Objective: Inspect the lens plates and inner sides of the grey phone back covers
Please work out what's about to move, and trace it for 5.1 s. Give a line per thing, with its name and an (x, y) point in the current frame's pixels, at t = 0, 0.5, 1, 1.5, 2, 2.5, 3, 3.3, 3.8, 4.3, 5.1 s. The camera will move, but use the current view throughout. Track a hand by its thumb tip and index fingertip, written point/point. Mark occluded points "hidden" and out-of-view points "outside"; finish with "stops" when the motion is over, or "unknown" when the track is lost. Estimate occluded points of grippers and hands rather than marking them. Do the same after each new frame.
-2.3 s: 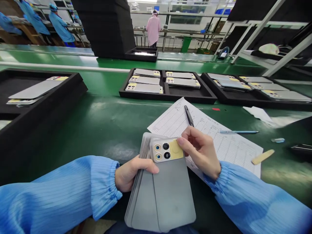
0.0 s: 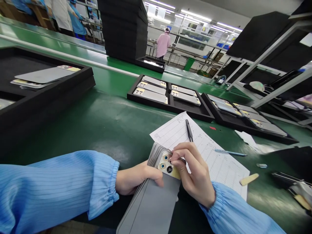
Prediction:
left hand: (164, 185)/(176, 184) (161, 179)/(168, 178) (160, 184)/(173, 181) (160, 183)/(172, 182) (160, 183)/(170, 184) (157, 178)/(169, 180) (157, 177)/(169, 179) (157, 178)/(169, 179) (157, 181)/(169, 180) (157, 181)/(170, 180) (157, 181)/(172, 181)
right hand: (178, 158)/(175, 164) (181, 167)/(176, 173) (179, 168)/(176, 163) (177, 181)/(174, 167) (175, 168)/(174, 169) (174, 176)/(171, 180) (174, 175)/(171, 179) (174, 174)/(171, 178) (174, 170)/(171, 174) stops

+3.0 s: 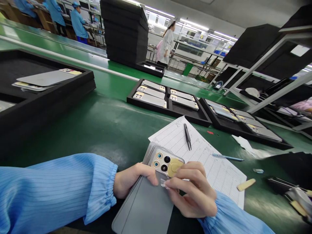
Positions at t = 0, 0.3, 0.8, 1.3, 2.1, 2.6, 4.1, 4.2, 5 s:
right hand: (172, 180)/(169, 184) (172, 179)/(169, 183) (172, 175)/(169, 178) (172, 175)/(171, 179) (172, 173)/(170, 177) stops

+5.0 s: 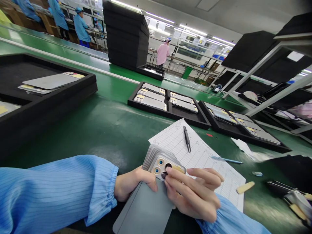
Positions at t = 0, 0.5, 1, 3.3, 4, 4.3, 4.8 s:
stack of grey phone back covers: (148, 194) (148, 194) (147, 194) (159, 186) (153, 190) stops
right hand: (169, 175)/(169, 180) (170, 175)/(168, 180) (172, 177)/(170, 181) (173, 157)/(180, 164) (168, 162)/(179, 168) (170, 163)/(173, 166) (170, 165)/(179, 174)

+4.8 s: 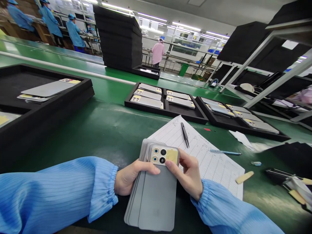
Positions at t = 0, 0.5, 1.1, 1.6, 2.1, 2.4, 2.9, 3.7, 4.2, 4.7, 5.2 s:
stack of grey phone back covers: (152, 185) (152, 190) (152, 191) (152, 192) (152, 195) (151, 193) (153, 192) stops
left hand: (158, 171)/(167, 171) (161, 178)/(169, 170) (162, 180)/(169, 173) (163, 180)/(169, 173) (164, 183)/(167, 173) (164, 184)/(167, 173) (162, 180)/(169, 169) stops
right hand: (168, 160)/(177, 169) (174, 156)/(167, 153) (171, 160)/(169, 156) (172, 161)/(170, 154) (173, 160)/(171, 157) (175, 161)/(176, 169) (174, 160)/(168, 153) (173, 158)/(168, 154) (174, 158)/(169, 162) (177, 162)/(173, 163) (174, 169)/(170, 165)

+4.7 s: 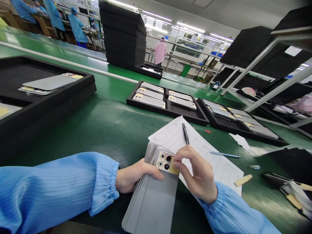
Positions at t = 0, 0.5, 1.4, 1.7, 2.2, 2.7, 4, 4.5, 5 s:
right hand: (179, 163)/(175, 163) (175, 169)/(172, 165) (176, 170)/(172, 165) (176, 169)/(172, 164) (175, 166)/(173, 161) (178, 169)/(179, 162) (173, 169)/(174, 161) (172, 169)/(173, 163) (169, 167)/(173, 153)

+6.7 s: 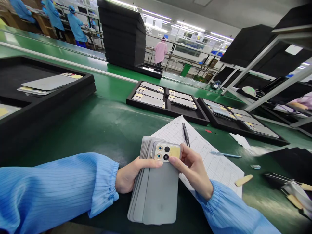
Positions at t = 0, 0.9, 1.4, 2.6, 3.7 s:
stack of grey phone back covers: (156, 181) (156, 183) (157, 187) (156, 186) (161, 183)
left hand: (161, 162)/(168, 165) (159, 169)/(168, 160) (161, 172)/(170, 162) (160, 176)/(171, 165) (156, 156)/(165, 160)
right hand: (171, 156)/(180, 162) (178, 155)/(169, 148) (168, 164)/(164, 156) (167, 163)/(168, 149) (169, 157)/(167, 157)

